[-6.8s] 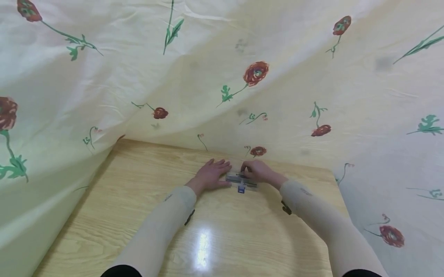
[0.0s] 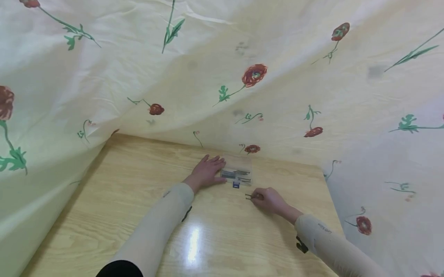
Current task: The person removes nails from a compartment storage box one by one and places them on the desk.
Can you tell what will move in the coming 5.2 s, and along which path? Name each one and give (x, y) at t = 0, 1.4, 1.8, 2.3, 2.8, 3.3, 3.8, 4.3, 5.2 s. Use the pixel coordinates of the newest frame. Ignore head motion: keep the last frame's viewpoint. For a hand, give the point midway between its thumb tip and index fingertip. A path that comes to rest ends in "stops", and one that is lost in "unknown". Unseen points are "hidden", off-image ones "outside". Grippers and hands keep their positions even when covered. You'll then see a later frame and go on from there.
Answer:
right hand: (259, 200) (254, 172) (253, 174) (251, 178) (250, 179) (251, 179) (254, 178) (253, 179) (256, 177)

